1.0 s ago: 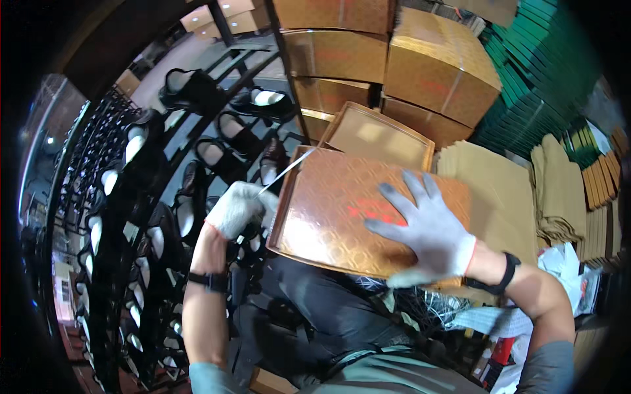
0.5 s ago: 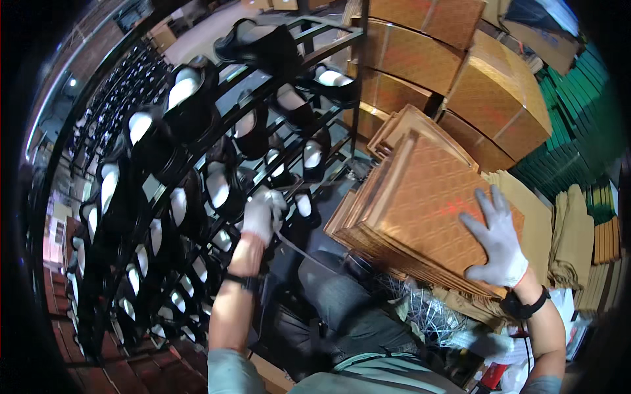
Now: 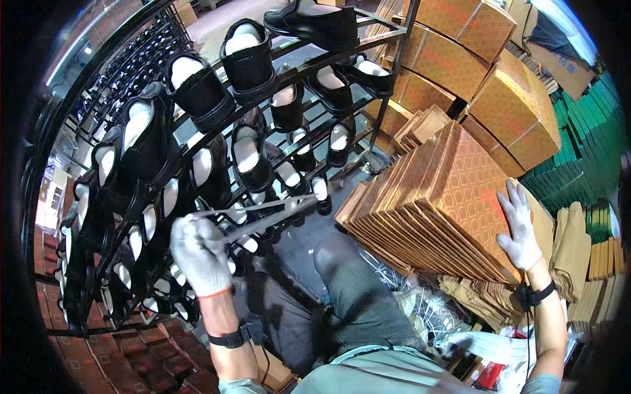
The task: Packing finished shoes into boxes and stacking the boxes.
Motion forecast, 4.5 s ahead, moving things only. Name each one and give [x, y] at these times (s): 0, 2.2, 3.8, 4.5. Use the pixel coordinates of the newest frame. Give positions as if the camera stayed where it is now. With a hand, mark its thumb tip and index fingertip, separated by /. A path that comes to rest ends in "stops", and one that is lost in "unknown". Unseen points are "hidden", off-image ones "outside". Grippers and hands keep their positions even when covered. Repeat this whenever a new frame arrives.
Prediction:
stack of gold box lids: [414, 219] [391, 258] stops
gold patterned box lid: [478, 202] [434, 182] stops
maroon shoe box: hidden [240, 329] [298, 302] [270, 302]
brown wrapping paper sheet: [542, 227] [528, 244] [289, 295] [267, 305]
black leather shoe: [315, 25] [315, 25] [315, 25] [89, 91]
left hand: [190, 222]/[195, 237] [265, 365]/[268, 359] [260, 331]/[260, 321] [254, 336]/[270, 342]
right hand: [496, 236]/[499, 195] [543, 241]/[542, 255] [94, 54]/[120, 29] unknown

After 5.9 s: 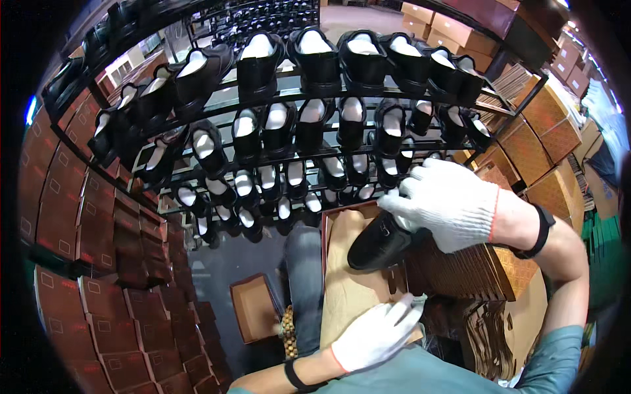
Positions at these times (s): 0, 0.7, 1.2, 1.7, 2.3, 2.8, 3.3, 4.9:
gold patterned box lid: [513, 258] [513, 258] [499, 223] [421, 273] [391, 274] [393, 272] [379, 264] hidden
maroon shoe box: [365, 271] [358, 266] [375, 275] [343, 300] [380, 284] [384, 275] [372, 265] hidden
brown wrapping paper sheet: [347, 281] [354, 306] [359, 269] [359, 269] hidden hidden hidden hidden
black leather shoe: [386, 239] [382, 265] [396, 260] hidden hidden hidden hidden hidden
left hand: [409, 330]/[408, 298] [368, 260]/[364, 226] [455, 275]/[471, 241] [343, 325]/[327, 296] [370, 335]/[337, 296] [368, 336]/[340, 299] [357, 321]/[332, 288] unknown
right hand: [428, 224]/[398, 205] [484, 243]/[501, 211] [539, 234]/[532, 238] [470, 303]/[464, 285] [410, 328]/[423, 305] [414, 318]/[425, 300] [411, 307]/[421, 279] unknown

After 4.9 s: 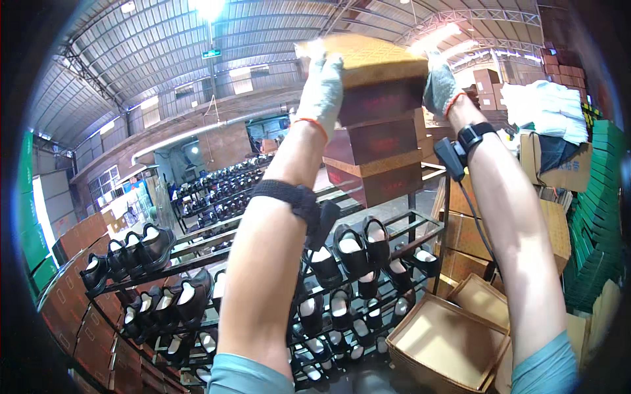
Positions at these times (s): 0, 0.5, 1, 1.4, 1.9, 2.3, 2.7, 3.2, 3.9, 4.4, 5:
maroon shoe box: outside outside outside outside outside outside outside [305, 393] [301, 385] outside outside
brown wrapping paper sheet: [532, 361] [532, 361] [532, 361] [532, 361] [542, 360] [494, 365] [387, 393] outside outside outside outside
black leather shoe: [156, 244] [156, 244] [156, 244] [156, 244] [156, 244] [156, 244] [156, 244] [165, 245] [161, 248] [260, 295] outside
black leather shoe: [134, 252] [134, 252] [134, 252] [134, 252] [134, 252] [134, 252] [134, 252] [142, 254] [144, 256] [276, 317] hidden
left hand: [339, 55]/[321, 47] [370, 275]/[367, 261] outside outside outside outside/[418, 391] outside outside outside outside outside
right hand: [421, 51]/[404, 63] [428, 140]/[427, 133] [516, 329]/[516, 317] [527, 376]/[536, 370] [500, 387]/[508, 378] [493, 353]/[492, 354] [309, 329]/[320, 303] [128, 240]/[145, 234] [135, 253]/[149, 235] [285, 320]/[290, 303] outside/[366, 389]

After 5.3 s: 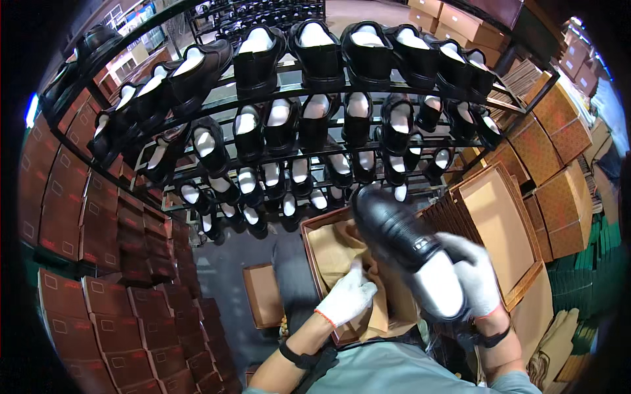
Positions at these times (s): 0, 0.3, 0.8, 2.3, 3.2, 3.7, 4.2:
brown wrapping paper sheet: [345, 266] [353, 268] [326, 250] hidden hidden hidden hidden
black leather shoe: [409, 251] [424, 238] [377, 271] hidden hidden hidden hidden
gold patterned box lid: [498, 227] [498, 227] [498, 227] [400, 269] hidden hidden hidden
maroon shoe box: [263, 295] [263, 295] [263, 295] hidden hidden [262, 289] [251, 283]
brown wrapping paper sheet: hidden hidden hidden [551, 318] hidden hidden [533, 303]
left hand: [371, 285]/[358, 257] [392, 278]/[373, 254] [382, 282]/[374, 246] [342, 245]/[342, 222] unknown
right hand: [447, 266]/[434, 237] [470, 226]/[448, 204] [351, 194]/[351, 182] [424, 254]/[428, 217] unknown

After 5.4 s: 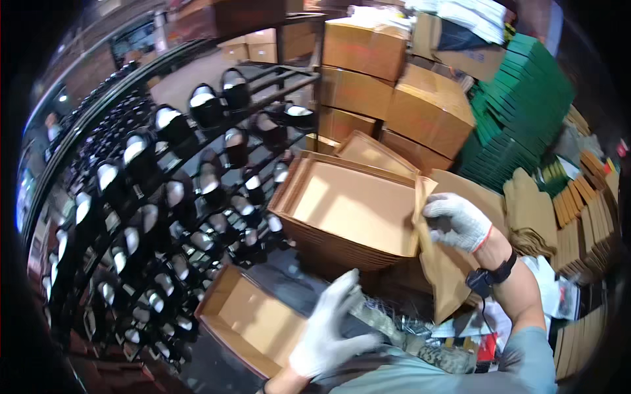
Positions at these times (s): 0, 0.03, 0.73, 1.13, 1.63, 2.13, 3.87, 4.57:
maroon shoe box: [254, 321] [254, 321] [217, 302] [210, 303] [223, 318] [238, 333] [281, 316] [264, 322]
brown wrapping paper sheet: [439, 251] [421, 256] [233, 313] [219, 316] [220, 325] [238, 341] [265, 319] [266, 357]
black leather shoe: hidden hidden hidden hidden hidden [35, 172] [268, 241] [279, 303]
left hand: [352, 334]/[339, 286] [375, 326]/[359, 273] [254, 345]/[242, 340] [252, 350]/[238, 345] [253, 352]/[233, 346] [226, 354]/[227, 349] [301, 316]/[297, 299] [264, 310]/[233, 288]
right hand: [430, 209]/[429, 211] [410, 208]/[408, 211] unknown

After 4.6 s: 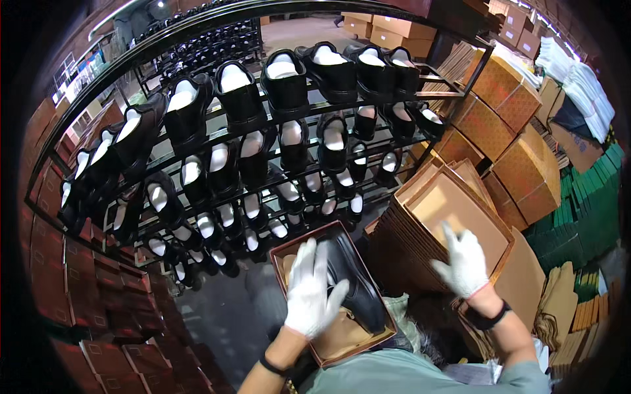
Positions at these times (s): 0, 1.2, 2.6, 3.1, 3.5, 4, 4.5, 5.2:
gold patterned box lid: [456, 215] [344, 276] hidden hidden hidden hidden hidden hidden
strapped bundle of maroon boxes: hidden hidden hidden hidden hidden outside [172, 365] [182, 351]
left hand: [341, 282]/[323, 249] [297, 264]/[295, 249] [372, 123]/[381, 87] unknown
right hand: [439, 263]/[447, 226] [366, 252]/[368, 227] outside [77, 313]/[76, 299] [64, 321]/[73, 332] [209, 319]/[204, 338] [189, 367]/[175, 345] [187, 338]/[184, 333]

